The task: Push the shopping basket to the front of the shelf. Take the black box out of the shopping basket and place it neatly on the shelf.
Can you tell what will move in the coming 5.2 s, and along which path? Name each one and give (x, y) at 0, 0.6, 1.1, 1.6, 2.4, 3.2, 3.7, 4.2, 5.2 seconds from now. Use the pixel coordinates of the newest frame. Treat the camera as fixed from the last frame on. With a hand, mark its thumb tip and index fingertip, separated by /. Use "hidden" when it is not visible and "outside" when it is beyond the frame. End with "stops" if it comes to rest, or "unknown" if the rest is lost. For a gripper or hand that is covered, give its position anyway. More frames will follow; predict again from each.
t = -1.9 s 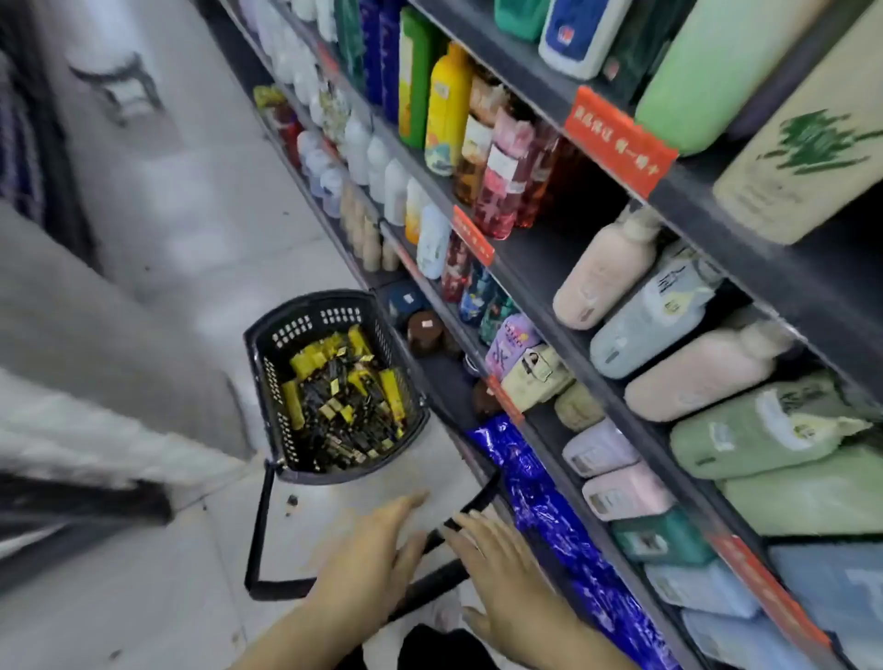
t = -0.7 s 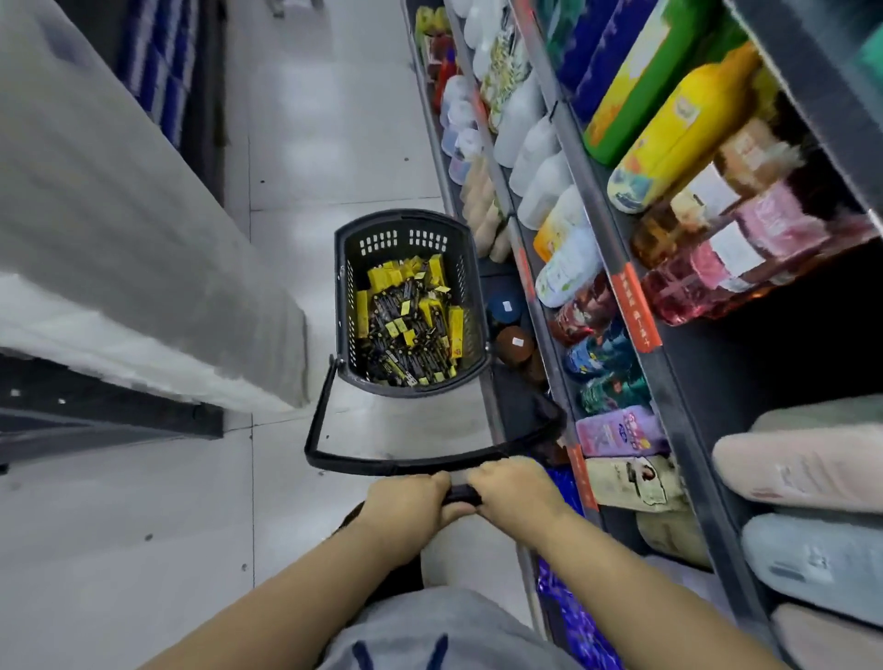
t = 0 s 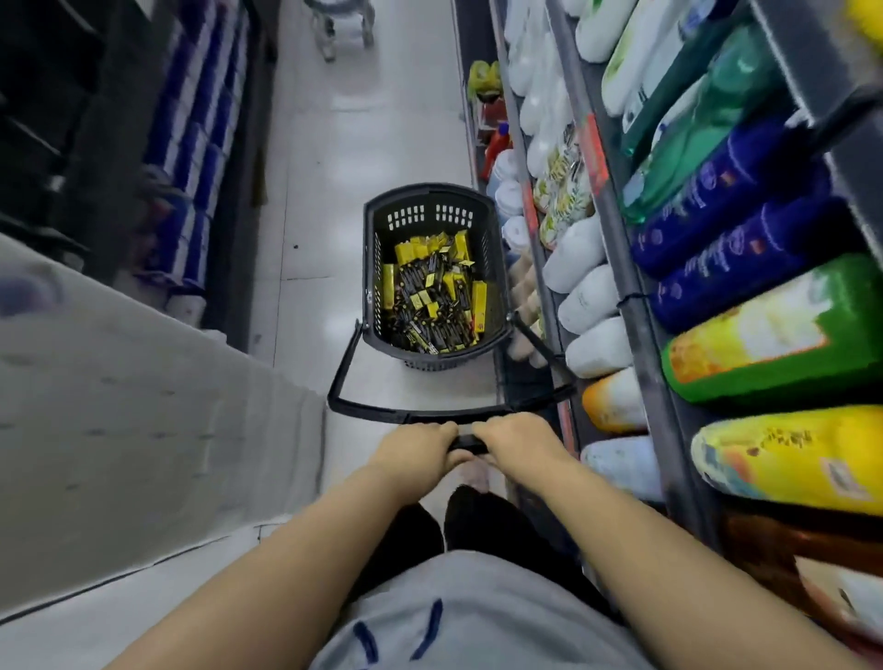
black shopping basket: (433, 276) (403, 65) outside outside outside outside outside outside outside
left hand: (472, 449)/(445, 443) (434, 217)/(416, 225) (420, 114)/(407, 125) outside outside outside outside outside outside
right hand: (473, 448)/(472, 427) (437, 229)/(445, 225) (427, 145)/(431, 143) (441, 21)/(446, 24) outside outside outside outside outside

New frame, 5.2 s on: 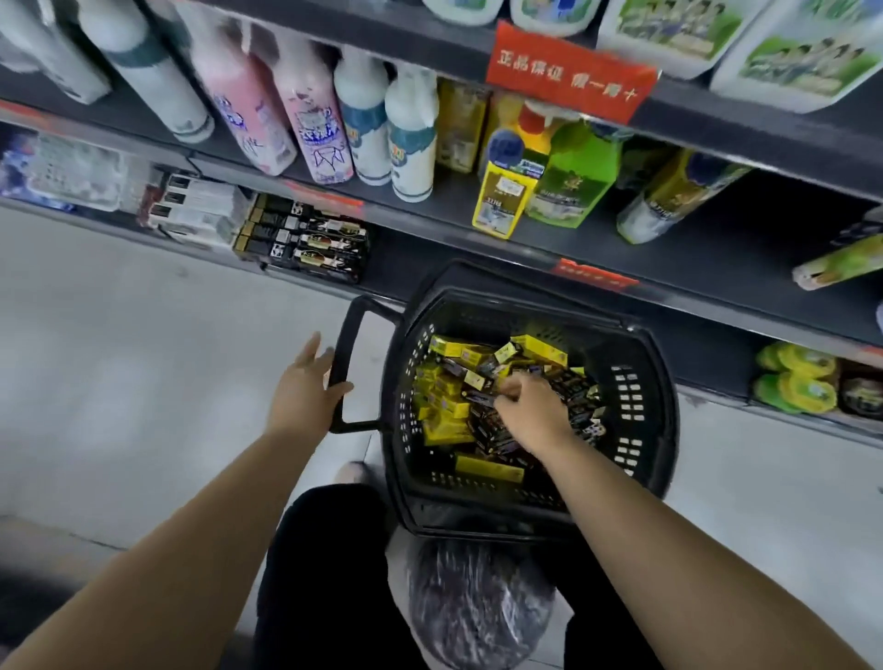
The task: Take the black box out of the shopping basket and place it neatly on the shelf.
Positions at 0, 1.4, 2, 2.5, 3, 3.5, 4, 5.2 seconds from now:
black box with yellow end: hidden hidden (483, 406) (494, 413) (500, 414) (491, 400) (482, 401) (483, 415)
black box with yellow end: hidden hidden (521, 372) (500, 382) (539, 384) (496, 369) (484, 369) (487, 378)
left hand: (341, 383)/(332, 351) (497, 388)/(494, 347) (479, 365)/(479, 365) (495, 373)/(494, 366) (500, 374)/(500, 371) (492, 362)/(496, 358) (487, 367)/(483, 360) (490, 377)/(487, 368)
right hand: (495, 394)/(496, 387) (499, 363)/(500, 342) (522, 385)/(530, 386) (504, 394)/(503, 395) (544, 373)/(555, 359) (501, 388)/(504, 382) (497, 408)/(506, 382) (565, 370)/(566, 370)

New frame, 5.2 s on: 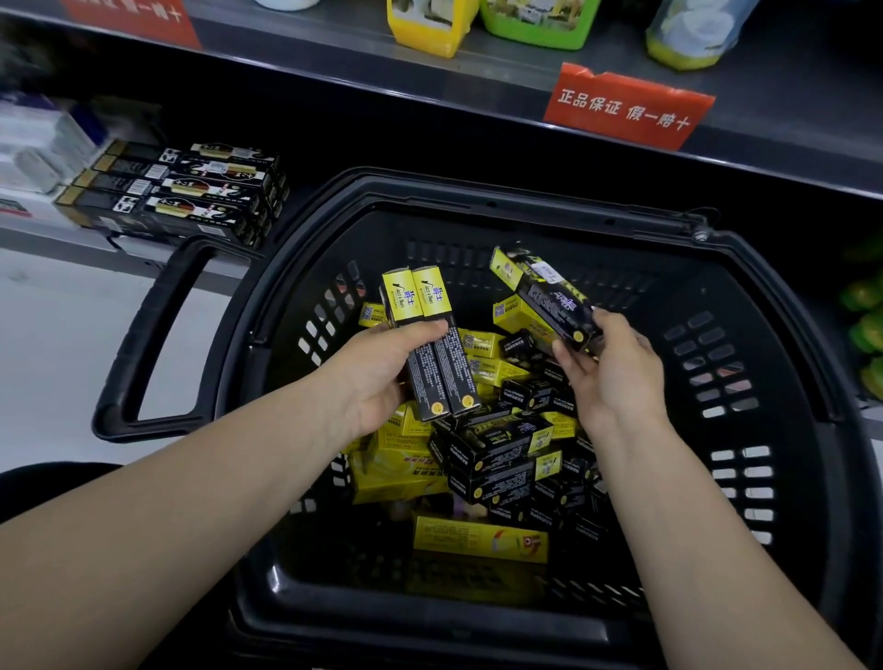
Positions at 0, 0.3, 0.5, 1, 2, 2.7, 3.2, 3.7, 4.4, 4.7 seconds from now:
black box with yellow end: (415, 345) (405, 322) (399, 326) (404, 342) (400, 351) (441, 336) (484, 345) (445, 267) (167, 315) (206, 318)
black box with yellow end: (446, 340) (437, 311) (433, 318) (436, 338) (431, 347) (472, 333) (512, 343) (482, 267) (188, 296) (223, 299)
black box with yellow end: (546, 296) (468, 298) (464, 304) (463, 320) (459, 330) (507, 305) (548, 318) (527, 240) (169, 269) (202, 274)
black box with yellow end: hidden hidden hidden hidden (565, 314) (544, 292) (586, 298) (591, 229) (221, 216) (259, 242)
left hand: (449, 330)/(446, 326) (436, 292)/(436, 301) (437, 294)/(429, 301) (463, 327)/(436, 311) (458, 336)/(435, 323) (502, 327)/(476, 314) (547, 336)/(509, 321) (541, 245)/(478, 243) (190, 276)/(186, 283) (221, 282)/(214, 287)
right hand: (592, 311)/(594, 317) (507, 337)/(487, 314) (494, 341)/(473, 327) (512, 370)/(483, 346) (586, 299)/(617, 273) (547, 314)/(524, 327) (539, 351)/(548, 326) (561, 272)/(537, 280) (280, 221)/(298, 222) (312, 257)/(323, 239)

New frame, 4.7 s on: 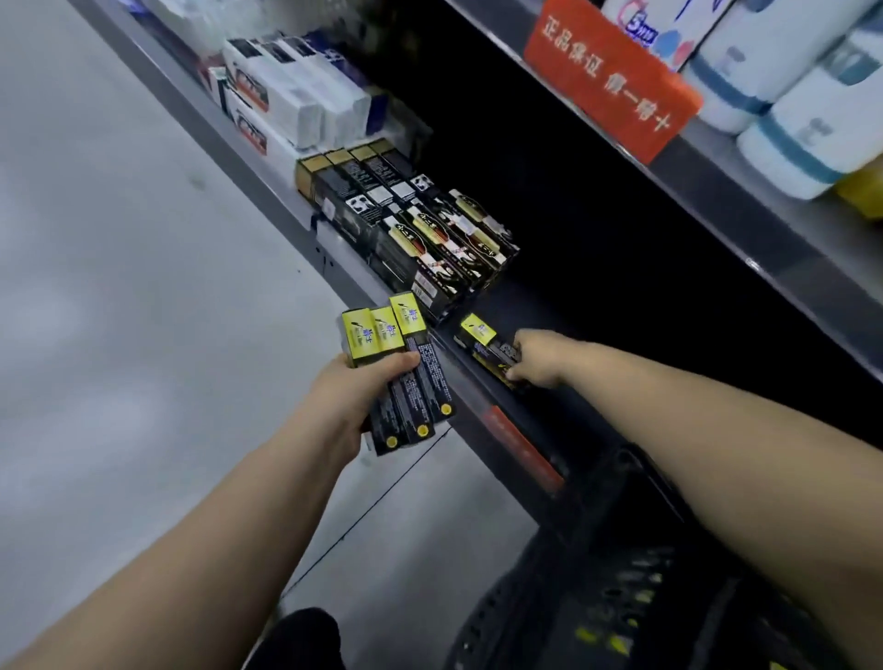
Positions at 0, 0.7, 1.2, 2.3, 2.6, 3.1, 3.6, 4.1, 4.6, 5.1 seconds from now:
black box with yellow end: (371, 383) (390, 367) (405, 368) (419, 359) (429, 360) (452, 354) (472, 360) (479, 356) (470, 337) (470, 337)
black box with yellow end: (402, 374) (418, 361) (434, 364) (530, 317) (511, 328) (513, 335) (558, 323) (519, 323) stops
black box with yellow end: (422, 356) (441, 344) (531, 332) (506, 335) stops
left hand: (418, 360)/(399, 351) (435, 347)/(424, 337) (449, 346)/(426, 333) (446, 325)/(446, 335) (442, 333)/(447, 341) (464, 330)/(448, 335) (501, 371)/(480, 337) (505, 392)/(497, 350) (855, 533)/outside outside
right hand: (503, 375)/(519, 358) (456, 343)/(451, 332) (545, 363)/(552, 332) (519, 355)/(530, 328) (524, 348)/(524, 324) (505, 361)/(487, 327) (561, 339)/(577, 313) (548, 350)/(539, 307) (879, 609)/outside outside

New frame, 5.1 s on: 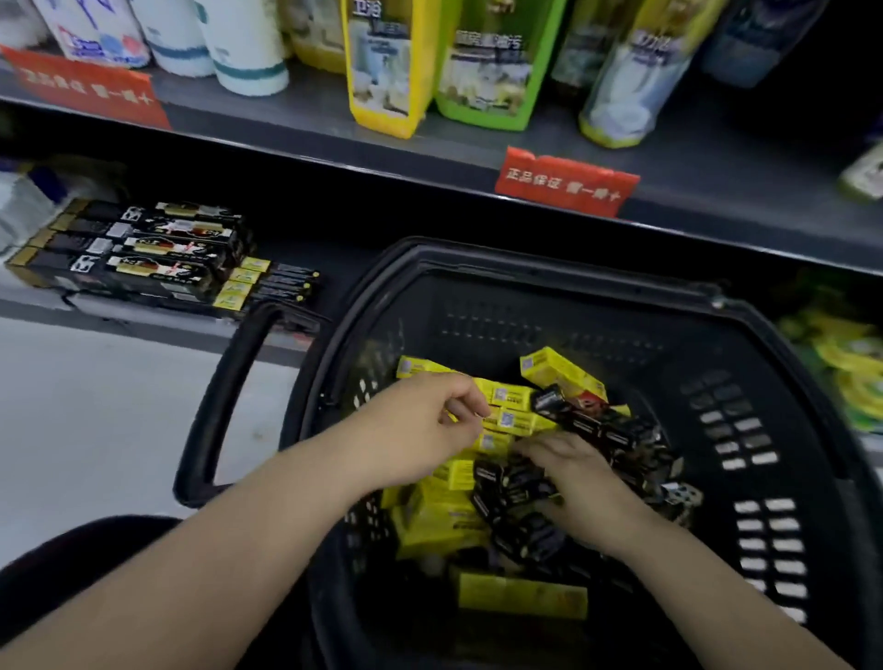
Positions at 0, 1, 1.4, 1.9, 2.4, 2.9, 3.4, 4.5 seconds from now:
black box with yellow end: hidden (494, 421) (511, 440) (482, 416) (485, 422) (491, 438) (478, 422) (509, 416)
black box with yellow end: hidden hidden (579, 453) (509, 424) (519, 431) (520, 447) (505, 428) (539, 423)
black box with yellow end: hidden hidden hidden hidden (582, 473) (549, 456) (535, 435) (569, 429)
left hand: (483, 423)/(493, 416) (517, 429)/(511, 413) (534, 432)/(524, 420) (520, 418)/(498, 401) (526, 431)/(511, 414) (552, 479)/(524, 419) (541, 465)/(495, 403) (570, 454)/(527, 396)
right hand: (528, 501)/(502, 438) (533, 544)/(511, 492) (568, 432)/(592, 448) (512, 524)/(495, 460) (581, 448)/(567, 437) (553, 450)/(550, 416) (603, 549)/(544, 500) (625, 394)/(623, 400)

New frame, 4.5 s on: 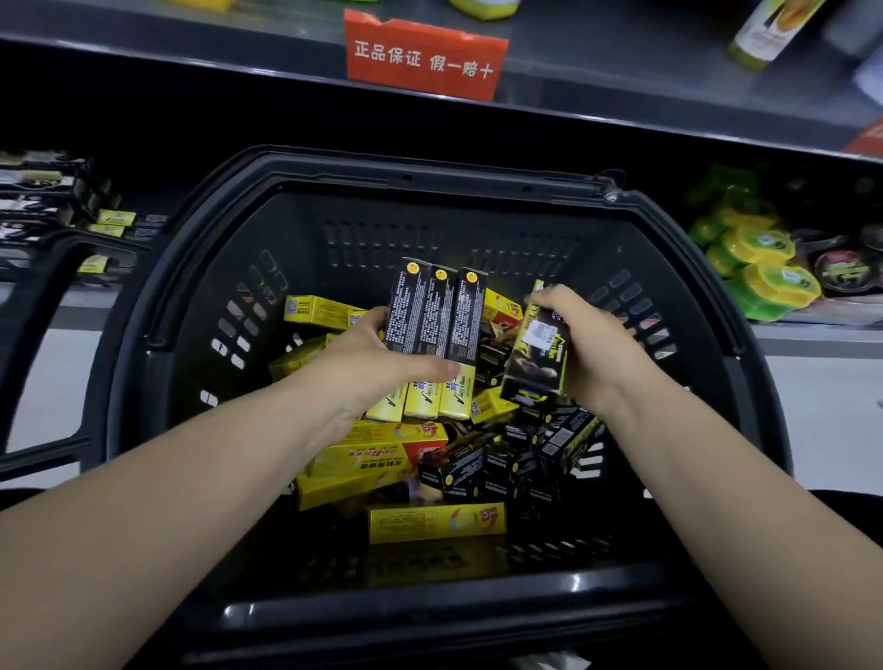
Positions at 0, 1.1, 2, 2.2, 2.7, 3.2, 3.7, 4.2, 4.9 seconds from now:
black box with yellow end: (399, 340) outside outside outside outside outside (1, 242) (9, 241) outside
black box with yellow end: (432, 343) outside outside outside outside (14, 230) (27, 230) (35, 231) (82, 223)
black box with yellow end: (464, 344) outside outside outside (7, 218) (27, 216) (145, 149) (162, 195) (124, 191)
black box with yellow end: (538, 345) (108, 148) (161, 183) (167, 193) (170, 207) (136, 204) (89, 200) stops
left hand: (462, 369)/(422, 318) outside (11, 237)/outside (18, 235)/outside (30, 240)/outside (45, 241)/(4, 223) (54, 239)/(6, 217) (60, 239)/(9, 218) (24, 209)/(24, 214)
right hand: (521, 300)/(523, 308) (109, 79)/(154, 112) (160, 191)/(164, 170) (184, 200)/(180, 180) (191, 210)/(199, 183) (97, 207)/(69, 184) (141, 127)/(167, 138) (184, 209)/(186, 181) (56, 201)/(63, 184)

